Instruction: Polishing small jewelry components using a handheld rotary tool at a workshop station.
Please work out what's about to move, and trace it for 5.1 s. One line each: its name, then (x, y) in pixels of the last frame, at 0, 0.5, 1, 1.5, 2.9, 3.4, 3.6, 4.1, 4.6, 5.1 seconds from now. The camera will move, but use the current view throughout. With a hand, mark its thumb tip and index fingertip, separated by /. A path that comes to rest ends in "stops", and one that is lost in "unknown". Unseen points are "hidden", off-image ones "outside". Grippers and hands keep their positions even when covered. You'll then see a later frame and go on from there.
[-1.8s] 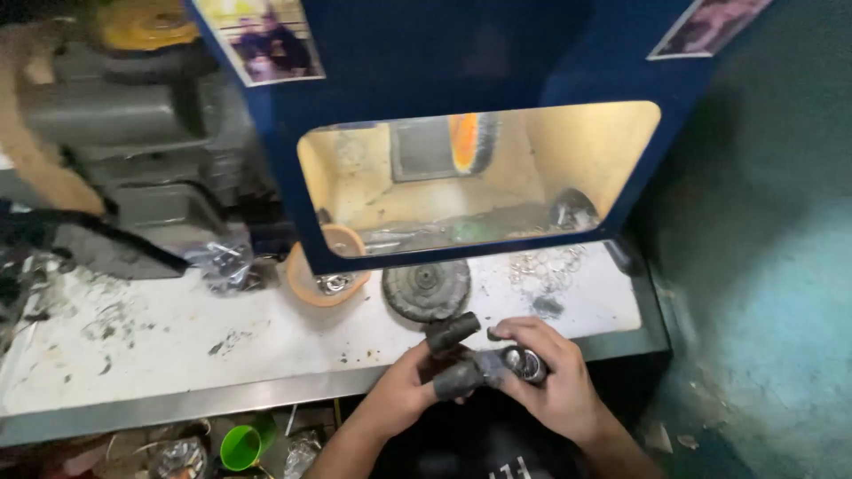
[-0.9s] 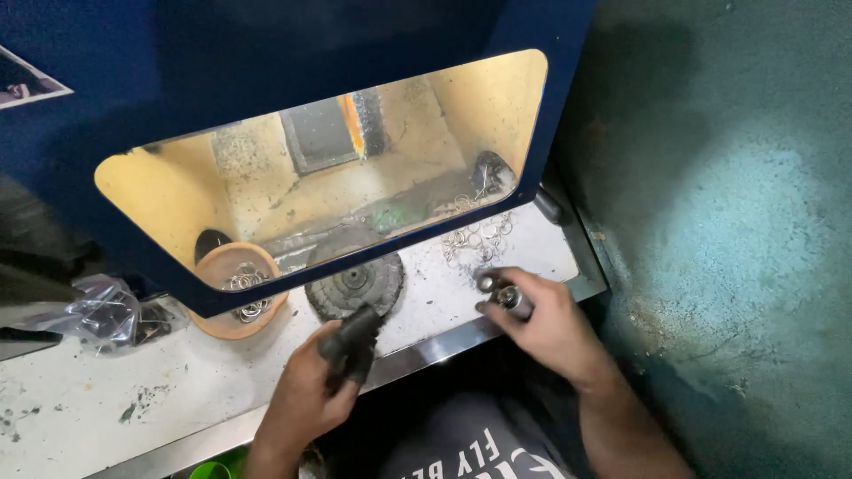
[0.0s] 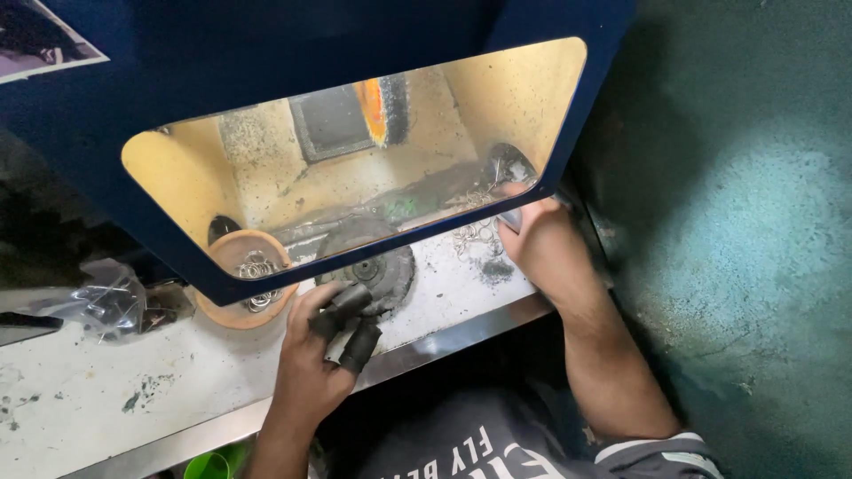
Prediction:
grey handheld rotary tool: (511, 218) (522, 223) (401, 291) (421, 267) (468, 231) (429, 257) (437, 263) (443, 287) stops
left hand: (369, 331)/(351, 289) (373, 329)/(366, 288) (379, 325)/(363, 299) (374, 322)/(375, 299) (402, 306)/(380, 293) (389, 303)/(375, 295) (401, 306)/(375, 298) (403, 308)/(378, 297) (402, 310)/(379, 300) (392, 310)/(377, 301)
right hand: (506, 222)/(496, 194) (510, 231)/(530, 228) (396, 301)/(379, 264) (408, 298)/(416, 238) (456, 240)/(475, 218) (406, 293)/(432, 236) (422, 275)/(429, 240) (426, 297)/(430, 275) stops

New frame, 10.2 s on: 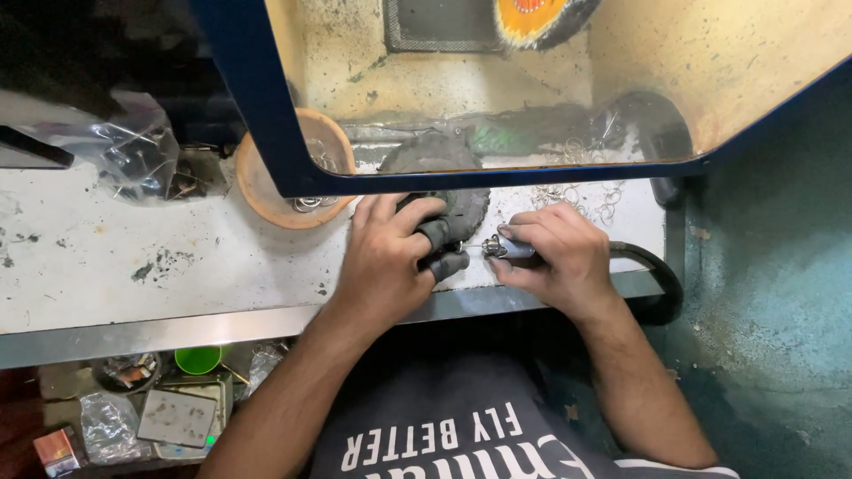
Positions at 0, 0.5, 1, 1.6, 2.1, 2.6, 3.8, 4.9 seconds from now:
grey handheld rotary tool: (515, 249) (568, 238) (568, 235) (565, 240) (596, 255) (665, 212) (601, 182) (496, 199)
left hand: (455, 259)/(438, 245) (443, 255)/(437, 244) (443, 254)/(436, 240) (314, 224)/(282, 211) (447, 328)/(438, 298) (447, 301)/(442, 267) (448, 297)/(436, 262) (451, 255)/(436, 232)
right hand: (490, 254)/(507, 235) (535, 237)/(573, 226) (536, 233)/(573, 222) (542, 235)/(574, 222) (559, 253)/(598, 240) (642, 213)/(662, 189) (583, 183)/(599, 152) (470, 235)/(496, 181)

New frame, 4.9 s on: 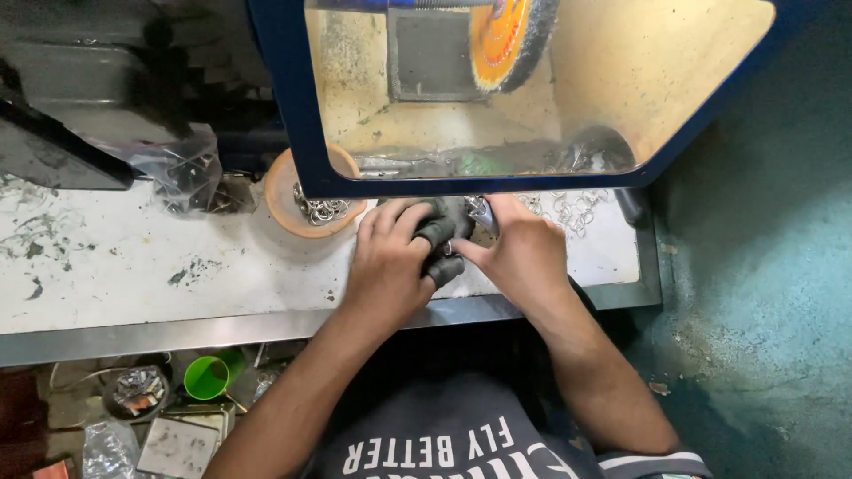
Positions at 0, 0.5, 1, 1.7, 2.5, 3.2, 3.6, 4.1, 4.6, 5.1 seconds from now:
grey handheld rotary tool: (483, 214) (491, 234) (529, 204) (529, 205) (500, 254) stops
left hand: (445, 262)/(433, 242) (456, 265)/(446, 241) (463, 265)/(441, 244) (461, 264)/(439, 247) (457, 266)/(440, 247) stops
right hand: (462, 245)/(483, 199) (466, 247)/(492, 212) (508, 204)/(535, 189) (504, 204)/(532, 185) (480, 258)/(496, 241) stops

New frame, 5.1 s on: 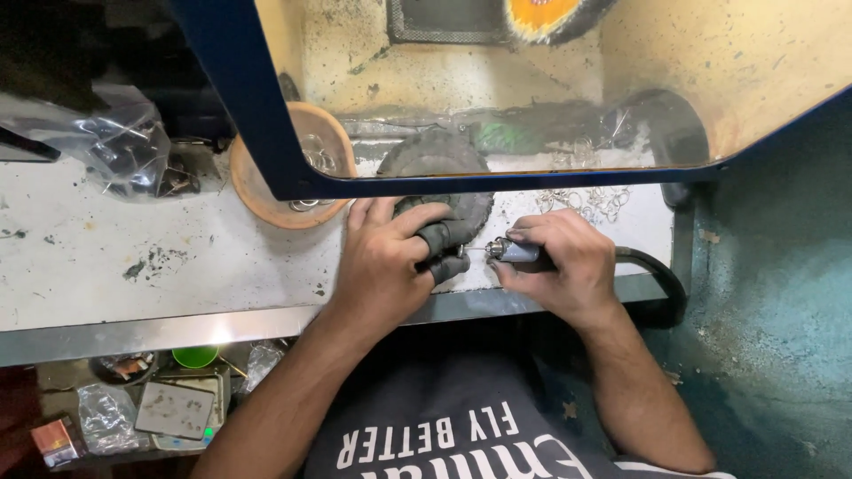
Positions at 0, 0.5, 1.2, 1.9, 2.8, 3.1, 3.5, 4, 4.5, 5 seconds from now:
grey handheld rotary tool: (519, 251) (519, 251) (517, 251) (518, 250) (518, 248) (519, 250) (516, 250) (518, 252) (576, 247) (574, 246)
left hand: (463, 264)/(445, 247) (461, 264)/(442, 245) (464, 265)/(442, 247) (464, 263)/(445, 243) (463, 264)/(446, 244) (465, 262)/(445, 243) (465, 264)/(447, 243) (463, 265)/(444, 243) (463, 257)/(436, 244) (446, 253)/(449, 254)
right hand: (491, 258)/(515, 237) (492, 257)/(514, 238) (490, 258)/(512, 238) (490, 256)/(513, 237) (491, 254)/(513, 234) (492, 257)/(514, 238) (488, 255)/(511, 236) (489, 257)/(510, 238) (541, 240)/(587, 240) (540, 240)/(587, 237)

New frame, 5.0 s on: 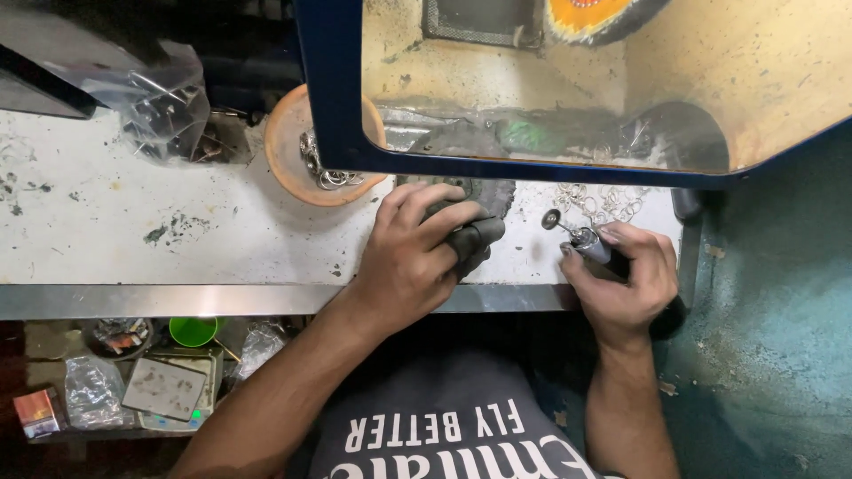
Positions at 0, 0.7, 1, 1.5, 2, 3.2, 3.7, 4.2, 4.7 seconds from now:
grey handheld rotary tool: (592, 246) (600, 252) (620, 265) (667, 282) (613, 265) (614, 282) (674, 223) (670, 218) (668, 222)
left hand: (470, 242)/(473, 243) (354, 206)/(355, 185) (361, 226)/(321, 181) (470, 296)/(477, 262) (413, 298)/(459, 260) (411, 315)/(451, 290) (415, 298)/(458, 270) (431, 271)/(446, 256) (431, 285)/(456, 263)
right hand: (559, 238)/(605, 239) (578, 245)/(612, 242) (590, 258)/(626, 255) (646, 281)/(681, 258) (589, 269)/(626, 240) (594, 278)/(612, 251) (651, 226)/(689, 192) (661, 228)/(674, 181) (659, 231)/(671, 183)

